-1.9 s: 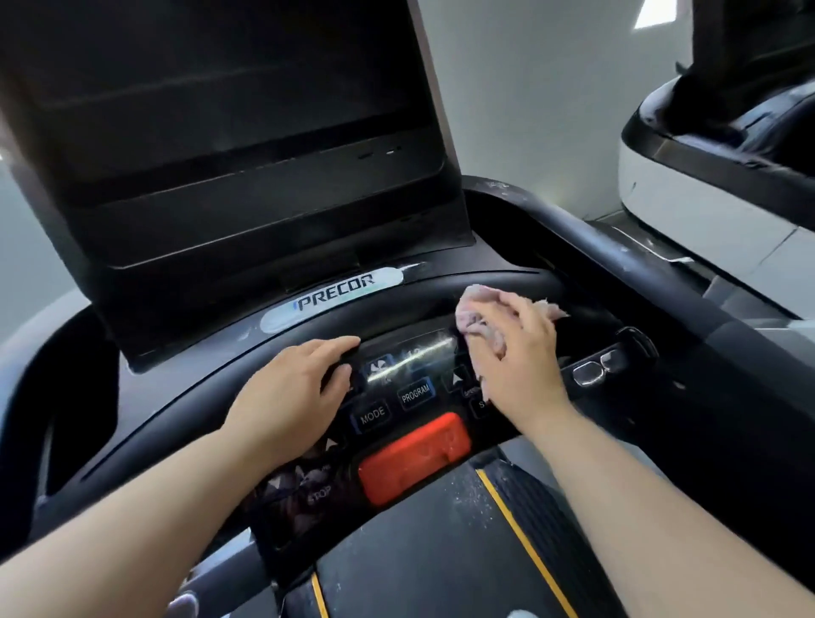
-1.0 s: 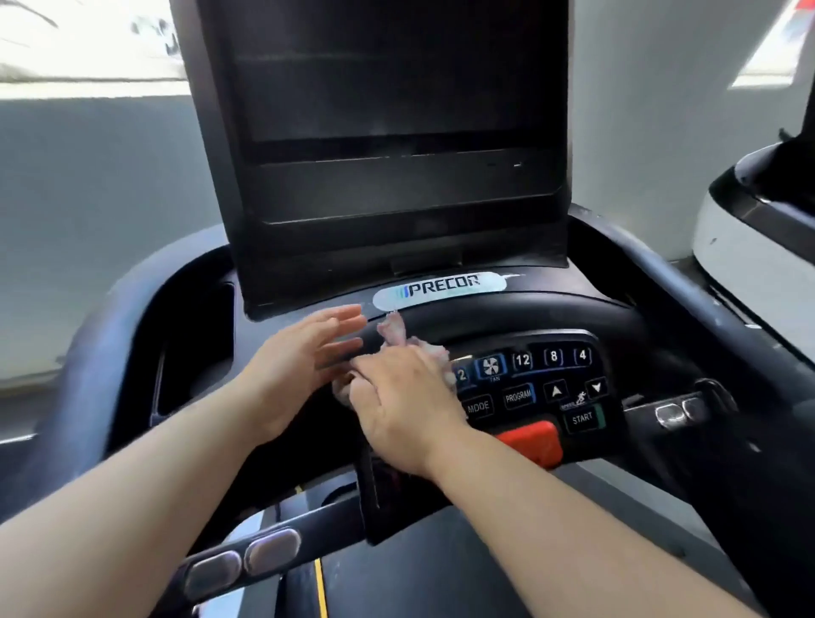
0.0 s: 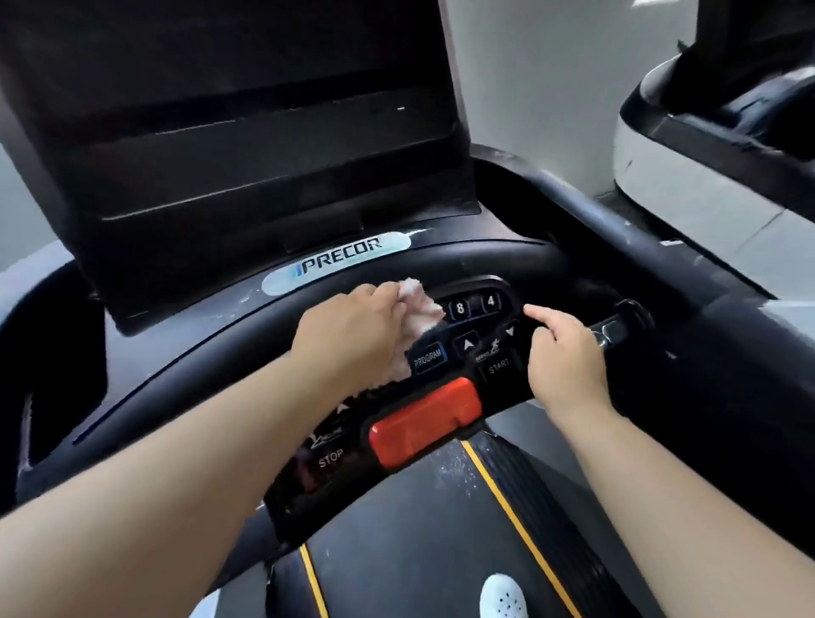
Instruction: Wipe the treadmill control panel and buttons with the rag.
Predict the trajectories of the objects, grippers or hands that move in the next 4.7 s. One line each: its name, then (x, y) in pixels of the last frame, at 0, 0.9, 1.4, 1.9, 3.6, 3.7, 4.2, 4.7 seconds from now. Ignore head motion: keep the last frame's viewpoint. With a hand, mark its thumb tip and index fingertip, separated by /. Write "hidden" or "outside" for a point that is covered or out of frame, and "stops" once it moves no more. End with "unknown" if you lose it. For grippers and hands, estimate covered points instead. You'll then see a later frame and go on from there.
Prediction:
pink and white rag: (405, 325) (560, 355) (586, 325) (599, 319) (569, 379) (557, 409) (609, 342) (630, 317)
left hand: (405, 309)/(395, 294) (534, 280)/(527, 287) (534, 294)/(511, 305) (533, 295)/(509, 308) (525, 296)/(506, 309) (532, 294)/(512, 308) (614, 320)/(621, 326) (625, 303)/(616, 315)
right hand: (549, 331)/(524, 303) (575, 347)/(563, 334) (593, 326)/(582, 325) (608, 320)/(591, 309) (616, 337)/(551, 354) (585, 356)/(533, 390) (698, 302)/(628, 316) (688, 325)/(702, 297)

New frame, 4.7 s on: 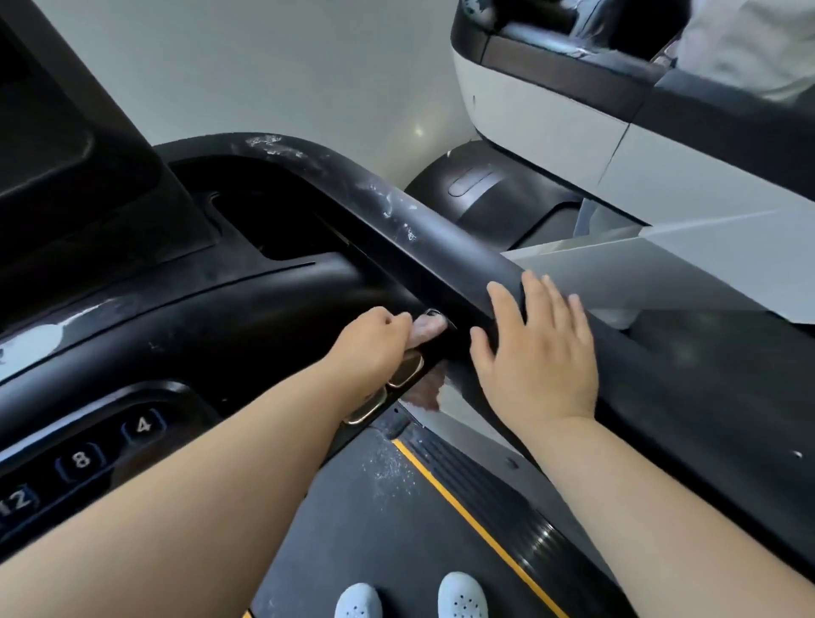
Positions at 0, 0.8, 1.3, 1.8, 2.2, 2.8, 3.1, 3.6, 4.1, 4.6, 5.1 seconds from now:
pink and white rag: (423, 338) (407, 363) (346, 416) (424, 337) (350, 371) (425, 397) (388, 420) (399, 405) (429, 391) (398, 424) (348, 523)
left hand: (414, 321)/(405, 341) (407, 353)/(403, 360) (341, 435)/(331, 411) (432, 338)/(428, 350) (348, 371)/(361, 342) (342, 421)/(357, 394) (264, 435)/(282, 423) (242, 445)/(264, 449) (241, 441)/(273, 448) (239, 444)/(274, 451) (289, 442)/(301, 432)
right hand: (490, 333)/(502, 289) (463, 401)/(445, 350) (446, 397)/(438, 331) (474, 409)/(453, 366) (417, 385)/(384, 409) (446, 363)/(440, 376) (407, 361)/(391, 371) (426, 360)/(391, 355) (445, 374)/(439, 390) (433, 381)/(412, 412) (355, 450)/(333, 471)

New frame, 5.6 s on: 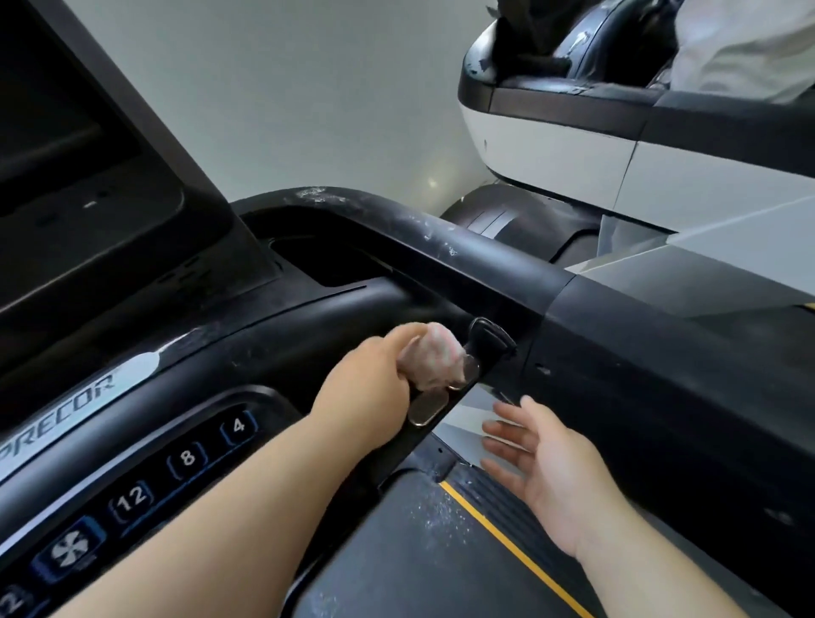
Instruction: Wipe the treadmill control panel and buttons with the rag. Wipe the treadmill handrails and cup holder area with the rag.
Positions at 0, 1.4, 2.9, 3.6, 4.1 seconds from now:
pink and white rag: (430, 357) (428, 465) (474, 447) (255, 378) outside
left hand: (400, 371)/(426, 326) (392, 400)/(427, 395) (382, 421)/(402, 416) (227, 350)/(256, 399) outside
right hand: (518, 396)/(487, 406) (428, 454)/(433, 443) (462, 453)/(467, 432) (278, 396)/(263, 384) (96, 477)/(52, 466)

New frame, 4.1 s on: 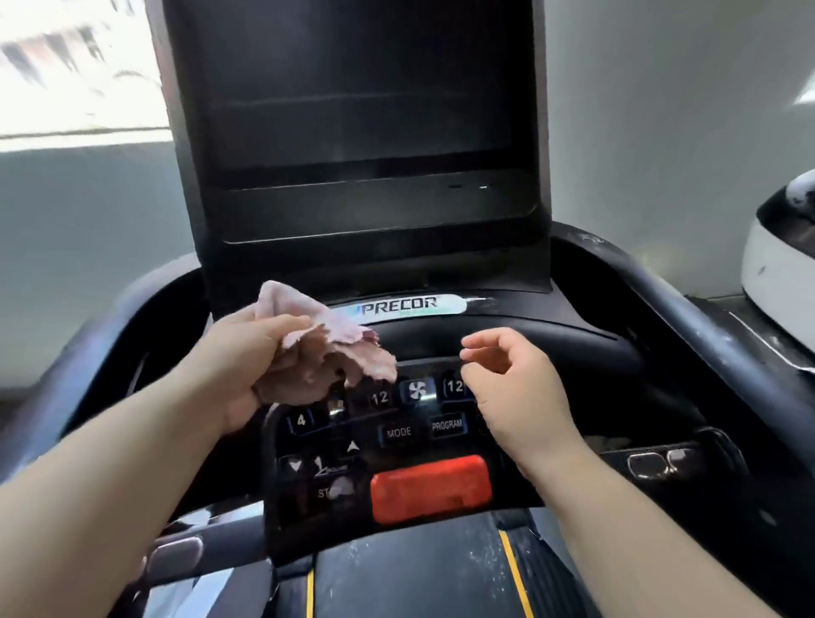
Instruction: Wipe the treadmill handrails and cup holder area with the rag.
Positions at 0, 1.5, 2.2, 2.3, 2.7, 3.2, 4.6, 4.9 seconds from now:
pink and white rag: (318, 347) (134, 577) (225, 559) (222, 567) (195, 520) (205, 512) (619, 427) (640, 401)
left hand: (318, 332)/(321, 324) (170, 552)/(155, 565) (166, 543)/(263, 517) (218, 549)/(240, 541) (186, 549)/(185, 517) (198, 530)/(186, 545) (538, 417)/(554, 393) (535, 424)/(555, 400)
right hand: (467, 367)/(461, 347) (255, 482)/(249, 467) (252, 483)/(251, 474) (251, 485)/(252, 474) (251, 480)/(252, 476) (254, 478)/(250, 475) (628, 438)/(606, 445) (639, 415)/(635, 405)

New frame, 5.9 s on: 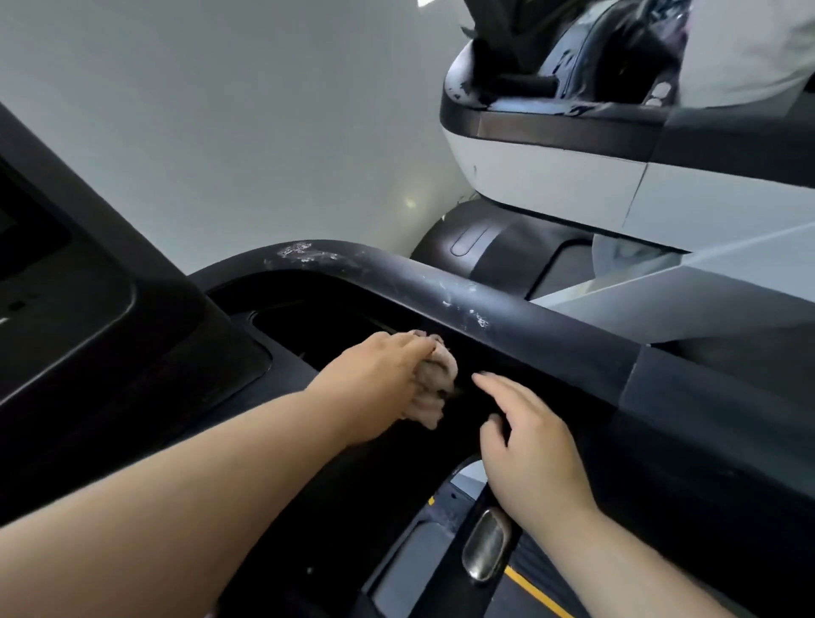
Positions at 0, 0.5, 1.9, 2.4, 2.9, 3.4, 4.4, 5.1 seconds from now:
pink and white rag: (430, 380) (450, 404) (428, 418) (287, 407) (286, 374) (267, 335) (369, 333) (280, 308)
left hand: (426, 385)/(437, 354) (451, 385)/(453, 359) (415, 388)/(404, 334) (264, 385)/(286, 357) (210, 419)/(244, 372) (220, 392)/(248, 379) (232, 378)/(231, 396) (236, 385)/(234, 392)
right hand: (490, 413)/(465, 368) (496, 416)/(473, 382) (483, 408)/(459, 378) (282, 420)/(277, 361) (296, 382)/(294, 373) (271, 346)/(243, 345) (404, 351)/(392, 343) (283, 305)/(268, 300)

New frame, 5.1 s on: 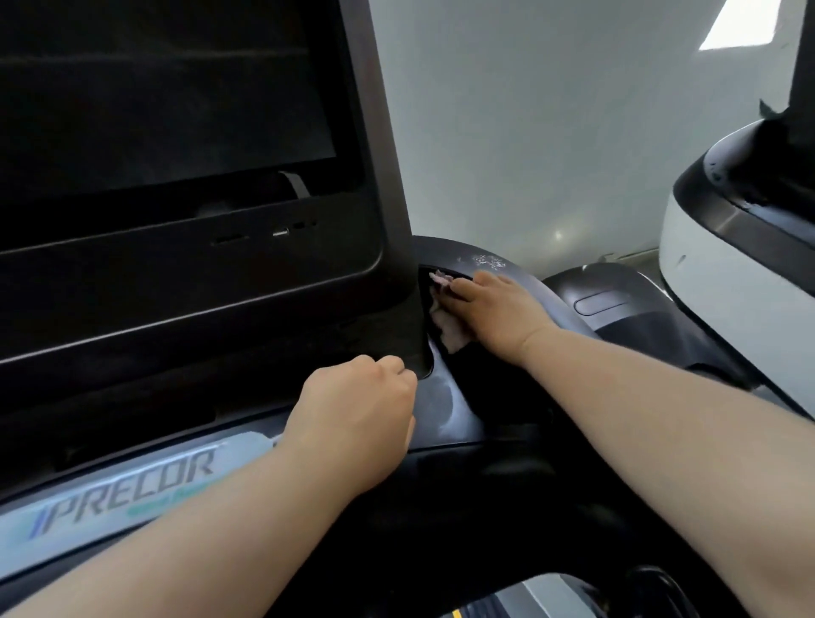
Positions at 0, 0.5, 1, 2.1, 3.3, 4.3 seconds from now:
pink and white rag: (450, 312) (523, 400) (494, 473) (484, 447) (415, 365) (385, 446)
left hand: (412, 388)/(404, 389) (401, 401)/(397, 390) (399, 408)/(402, 385) (336, 386)/(382, 382) (302, 411)/(332, 396) (308, 406)/(335, 379)
right hand: (456, 313)/(441, 297) (531, 404)/(513, 384) (492, 512)/(499, 440) (493, 470)/(468, 408) (422, 373)/(433, 337) (382, 452)/(362, 390)

